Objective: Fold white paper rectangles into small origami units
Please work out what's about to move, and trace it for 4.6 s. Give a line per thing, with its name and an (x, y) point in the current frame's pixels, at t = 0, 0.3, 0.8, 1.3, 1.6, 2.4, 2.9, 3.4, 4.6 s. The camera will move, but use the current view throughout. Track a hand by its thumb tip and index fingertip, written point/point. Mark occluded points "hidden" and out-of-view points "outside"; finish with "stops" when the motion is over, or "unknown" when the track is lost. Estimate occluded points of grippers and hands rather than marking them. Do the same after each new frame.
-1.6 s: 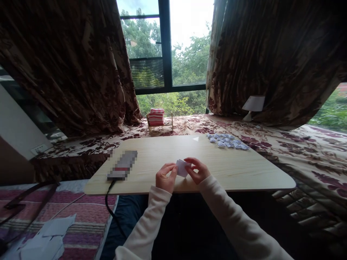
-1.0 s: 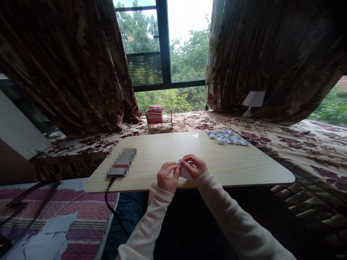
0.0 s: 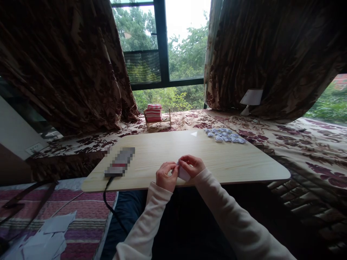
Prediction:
white paper rectangle: (183, 170) (184, 169) (184, 170) (184, 169) (175, 155) (174, 152) (170, 149) (178, 149) (176, 154)
left hand: (178, 166)/(180, 168) (180, 167)/(180, 169) (181, 168)/(180, 167) (179, 168)/(179, 173) (170, 158)/(171, 162) (169, 157)/(170, 159) (167, 154)/(166, 153) (172, 155)/(172, 155) (175, 159)/(174, 159)
right hand: (180, 162)/(179, 162) (182, 159)/(182, 161) (182, 159)/(183, 161) (182, 159)/(182, 161) (183, 155)/(181, 152) (176, 157)/(175, 155) (185, 152)/(185, 150) (182, 155)/(180, 152) (180, 154)/(177, 155)

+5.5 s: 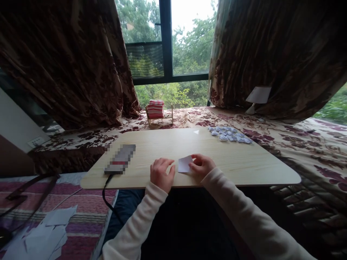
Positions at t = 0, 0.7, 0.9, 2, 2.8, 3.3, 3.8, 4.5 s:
white paper rectangle: (182, 159) (185, 164) (184, 162) (186, 161) (186, 162) (186, 163) (186, 178) (179, 140)
left hand: (176, 166)/(177, 163) (180, 175)/(185, 170) (180, 172)/(185, 169) (179, 172)/(183, 171) (181, 173)/(184, 173) (177, 177)/(179, 167) (179, 175)/(185, 172) (177, 138)/(178, 140)

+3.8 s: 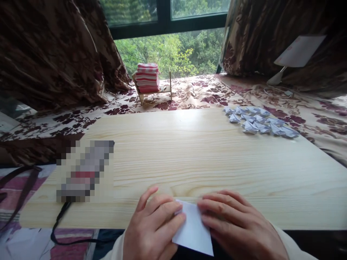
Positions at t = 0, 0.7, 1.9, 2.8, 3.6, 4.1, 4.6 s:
white paper rectangle: (192, 227) (180, 138) (177, 164) stops
left hand: (180, 225)/(191, 219) (177, 138)/(178, 141) (166, 165)/(173, 171) (166, 165)/(167, 172) stops
right hand: (213, 224)/(200, 219) (183, 136)/(183, 139) (189, 166)/(185, 169) (184, 163)/(192, 169) (185, 159)/(190, 167) stops

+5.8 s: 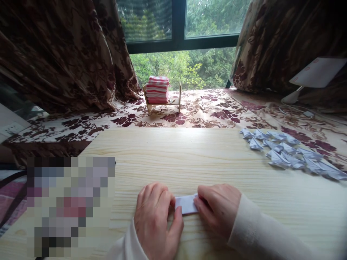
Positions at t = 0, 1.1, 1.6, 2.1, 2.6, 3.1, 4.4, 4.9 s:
left hand: (173, 206)/(175, 209) (181, 211)/(180, 201) (181, 217)/(179, 206) (182, 215)/(179, 204) (182, 213)/(179, 205) (178, 216)/(178, 206) (179, 215)/(178, 200) (184, 212)/(188, 208)
right hand: (199, 197)/(205, 208) (200, 202)/(207, 214) (201, 203)/(208, 215) (199, 202)/(207, 214) (199, 202)/(203, 210) (201, 207)/(201, 213) (195, 199)/(201, 210) (195, 199)/(200, 209)

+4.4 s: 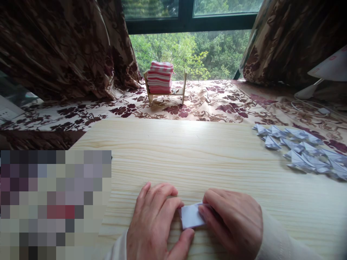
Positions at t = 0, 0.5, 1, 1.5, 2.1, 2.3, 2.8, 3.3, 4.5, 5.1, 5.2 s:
white paper rectangle: (194, 215) (195, 216) (199, 218) (199, 216) (200, 217) (200, 218) (198, 218) (198, 218) (193, 177) (190, 187) (191, 183)
left hand: (185, 224)/(184, 207) (192, 224)/(196, 217) (192, 231)/(197, 222) (191, 231)/(198, 218) (193, 234)/(197, 221) (193, 235)/(197, 222) (197, 245)/(200, 229) (194, 258)/(199, 235) (198, 187)/(194, 195) (198, 196)/(201, 193) (196, 193)/(198, 178)
right hand: (204, 206)/(211, 218) (203, 205)/(209, 217) (229, 229)/(207, 207) (227, 227)/(207, 202) (225, 247)/(207, 233) (220, 247)/(202, 230) (215, 246)/(199, 226) (221, 243)/(205, 226) (217, 181)/(220, 175) (215, 194)/(213, 198) (216, 192)/(215, 197)

